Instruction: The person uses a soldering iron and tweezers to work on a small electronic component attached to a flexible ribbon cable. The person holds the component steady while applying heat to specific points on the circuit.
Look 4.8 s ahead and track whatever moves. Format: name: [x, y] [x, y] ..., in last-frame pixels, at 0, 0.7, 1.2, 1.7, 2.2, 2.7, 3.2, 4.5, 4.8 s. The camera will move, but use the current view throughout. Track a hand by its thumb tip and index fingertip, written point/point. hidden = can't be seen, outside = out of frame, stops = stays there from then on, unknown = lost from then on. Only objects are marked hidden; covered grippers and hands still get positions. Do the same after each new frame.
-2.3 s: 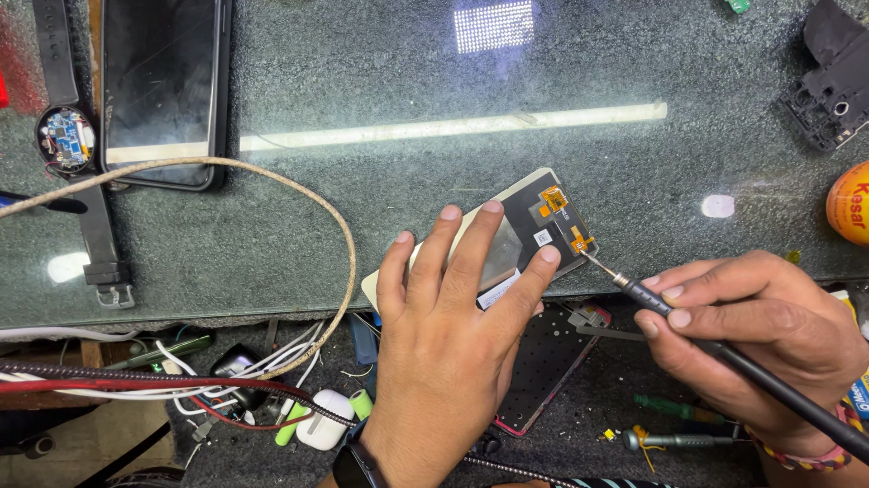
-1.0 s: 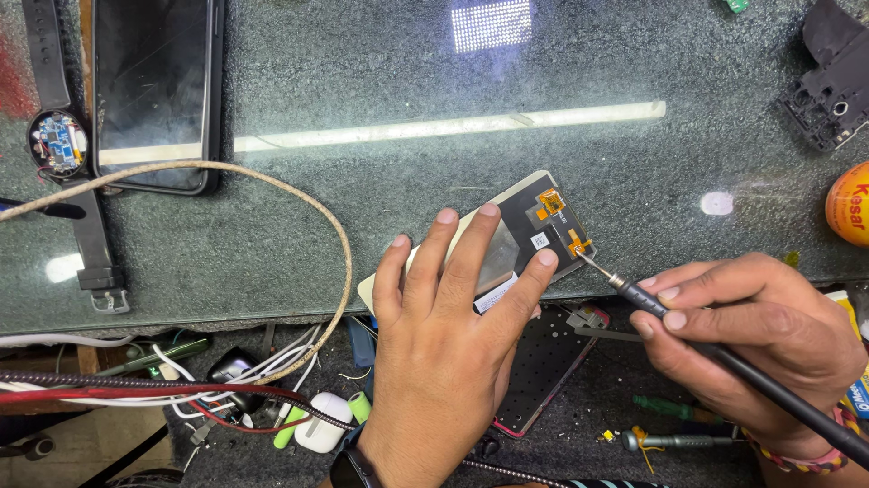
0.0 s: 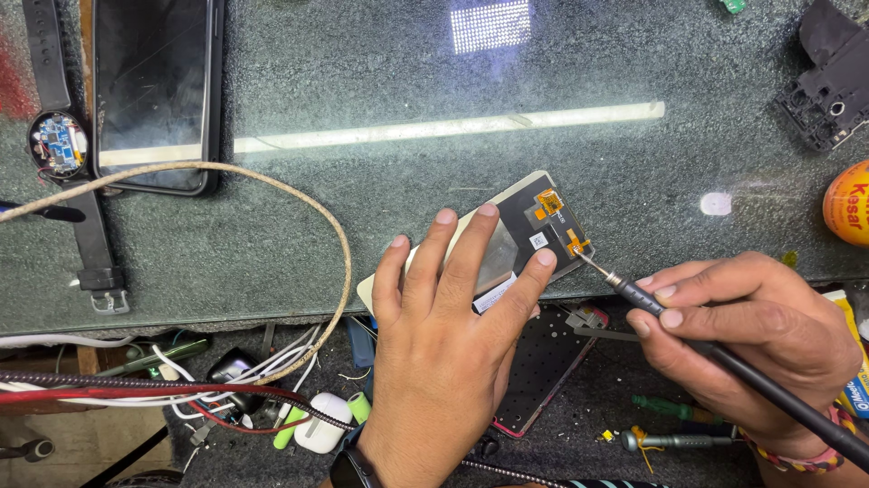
phone display panel with orange flex cable: [475, 264] [476, 264] [476, 264] [475, 265] [476, 264] [492, 277] [619, 276] [616, 232] [616, 232]
black soldering iron: [709, 347] [711, 349] [712, 350] [711, 348] [710, 350] [740, 361] [781, 372] [783, 361] [800, 340]
metal tweezers: [629, 338] [629, 338] [629, 338] [629, 338] [629, 338] [629, 338] [629, 338] [629, 338] [572, 330]
left hand: [525, 316]/[547, 256] [526, 314]/[546, 257] [528, 316]/[548, 258] [528, 315]/[547, 256] [528, 313]/[548, 256] [545, 337]/[497, 254] [563, 373]/[593, 303] [639, 371]/[628, 365] [537, 400]/[557, 347]
right hand: [640, 320]/[672, 317] [640, 321]/[673, 321] [642, 322]/[676, 321] [641, 320]/[673, 319] [639, 321]/[674, 320] [667, 319]/[715, 322] [713, 330]/[769, 341] [724, 338]/[767, 319] [743, 326]/[775, 307]

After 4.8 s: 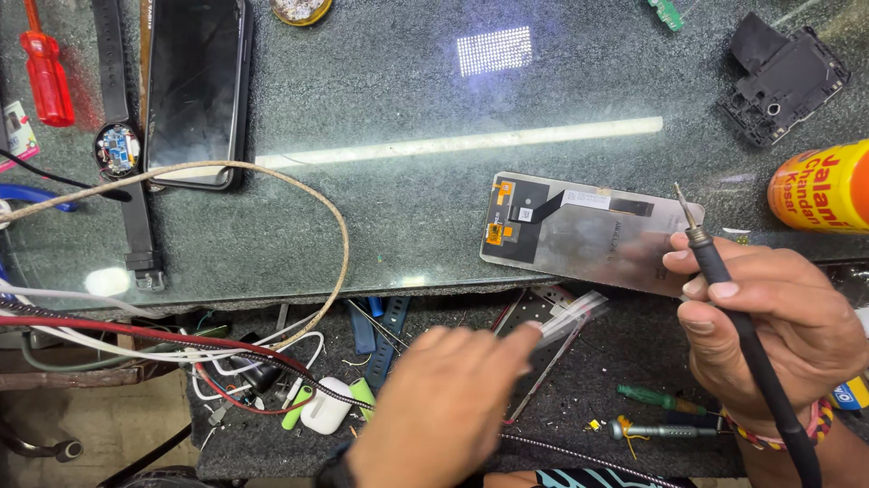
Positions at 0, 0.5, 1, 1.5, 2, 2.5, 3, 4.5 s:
black soldering iron: [739, 316] [727, 305] [711, 301] [700, 309] [698, 271] [636, 270] [628, 269] [627, 270]
metal tweezers: [554, 328] [454, 238] [455, 239] [458, 238] [458, 239] [467, 235] stops
left hand: [510, 380]/[527, 330] [433, 286]/[440, 233] [441, 287]/[442, 232] [444, 291]/[446, 235] stops
right hand: [689, 305]/[718, 288] [677, 294]/[710, 274] [654, 288]/[689, 272] [638, 290]/[677, 267] [641, 278]/[620, 242] [580, 259]/[589, 245] [572, 258]/[585, 250] [574, 263]/[586, 252]

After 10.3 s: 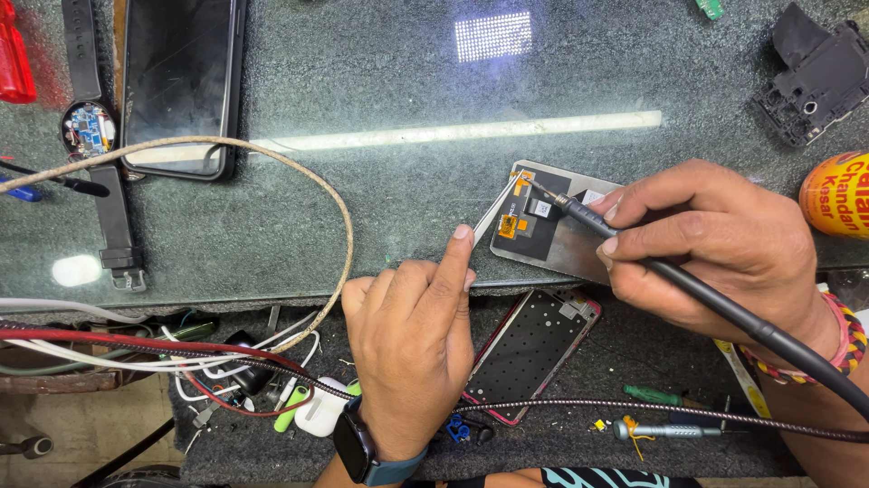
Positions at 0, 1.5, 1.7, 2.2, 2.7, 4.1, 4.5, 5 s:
phone display panel with orange flex cable: [597, 232] [638, 220] [640, 222] [638, 217] [635, 221] [636, 195] stops
black soldering iron: [660, 266] [719, 242] [722, 241] [723, 249] [725, 260] [679, 317] [659, 313] [650, 297]
right hand: [599, 260]/[612, 245] [661, 284]/[677, 251] [664, 286]/[680, 254] [664, 291]/[676, 263] [667, 299]/[675, 284] [630, 298]/[648, 291] [626, 318]/[632, 294] [602, 304]/[608, 279]

